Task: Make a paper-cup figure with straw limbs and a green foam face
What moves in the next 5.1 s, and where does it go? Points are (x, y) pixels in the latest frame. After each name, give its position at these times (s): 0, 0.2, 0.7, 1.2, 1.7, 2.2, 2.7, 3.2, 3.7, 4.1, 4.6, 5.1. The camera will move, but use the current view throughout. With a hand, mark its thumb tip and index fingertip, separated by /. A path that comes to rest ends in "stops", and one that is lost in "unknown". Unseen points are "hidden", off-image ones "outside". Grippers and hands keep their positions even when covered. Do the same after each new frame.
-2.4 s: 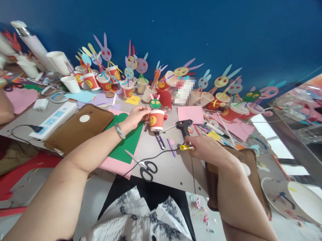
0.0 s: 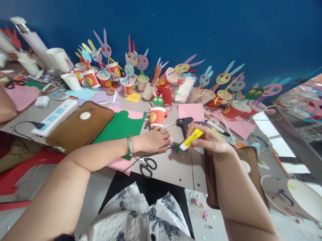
yellow glue stick: (191, 139) (182, 132) (179, 135) (176, 134) (179, 134) (177, 133) (176, 133) (178, 137) (180, 134) stops
right hand: (189, 141)/(188, 137) (180, 135)/(183, 131) (179, 138)/(178, 135) (174, 138)/(175, 137) (177, 137)/(177, 136) (176, 136)/(175, 135) (173, 137)/(173, 135) (177, 140)/(178, 138) (177, 136)/(179, 135) (176, 139)/(177, 137) (176, 137)/(178, 137) (178, 137)/(180, 137)

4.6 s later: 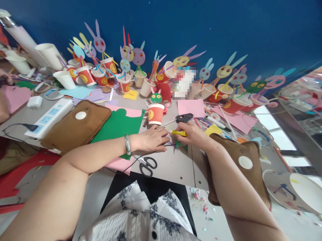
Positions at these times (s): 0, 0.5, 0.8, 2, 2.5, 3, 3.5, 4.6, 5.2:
right hand: (176, 135)/(178, 134) (178, 134)/(180, 134) (176, 136)/(179, 135) (178, 135)/(179, 134) (176, 131)/(179, 131) (178, 132)/(175, 129) (173, 135)/(172, 132) (175, 132)/(174, 129) (173, 134)/(172, 131)

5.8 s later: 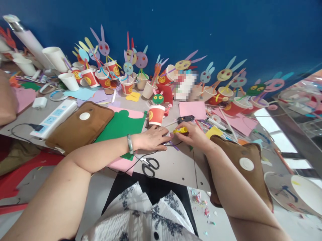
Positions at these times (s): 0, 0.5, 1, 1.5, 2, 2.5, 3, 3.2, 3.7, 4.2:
yellow glue stick: (180, 131) (179, 134) (178, 133) (178, 131) (179, 130) (209, 113) (182, 124) (181, 125) (178, 127) (178, 127)
right hand: (176, 133)/(176, 131) (176, 135)/(175, 133) (175, 135)/(174, 132) (175, 135)/(174, 132) (175, 132)/(176, 130) (206, 113)/(198, 110) (179, 127)/(181, 127) (179, 128)/(181, 117) (173, 134)/(172, 133) (173, 133)/(174, 134)

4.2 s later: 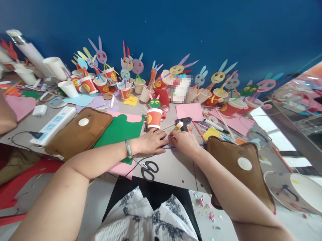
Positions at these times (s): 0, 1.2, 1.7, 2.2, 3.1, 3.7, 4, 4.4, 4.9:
red paper-cup figure with green face: (154, 118) (157, 118) (158, 118) (159, 120) (156, 131) (156, 153) (154, 154) (154, 154) (151, 157)
small pink paper circle: hidden (168, 125) (158, 116) (165, 117) (176, 119) (174, 130) (170, 130) (170, 129) (169, 138)
left hand: (166, 151)/(168, 143) (158, 120)/(147, 113) (155, 113)/(155, 110) (155, 109)/(157, 108) (160, 116)/(164, 117) (170, 138)/(170, 142) (170, 141)/(170, 143) (170, 140)/(171, 143) (170, 145)/(170, 148)
right hand: (171, 136)/(172, 137) (169, 123)/(169, 126) (159, 114)/(163, 117) (165, 116)/(166, 120) (181, 115)/(181, 116) (176, 126)/(178, 126) (172, 130)/(174, 129) (172, 129)/(175, 127) (172, 138)/(172, 137)

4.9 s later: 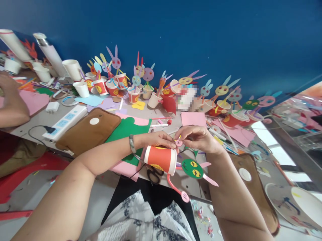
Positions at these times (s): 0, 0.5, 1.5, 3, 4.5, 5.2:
red paper-cup figure with green face: (160, 159) (160, 159) (160, 159) (164, 128) (171, 126) (172, 124)
small pink paper circle: (179, 143) (177, 142) (177, 142) (161, 111) (157, 109) (163, 111)
left hand: (180, 149)/(178, 152) (179, 149)/(177, 153) (179, 147)/(177, 152) (163, 112)/(166, 114) (160, 107)/(158, 109) (164, 110)/(163, 111)
right hand: (181, 142)/(181, 142) (180, 142)/(180, 141) (179, 142)/(179, 143) (164, 132)/(165, 119) (168, 128)/(175, 112) (167, 128)/(176, 116)

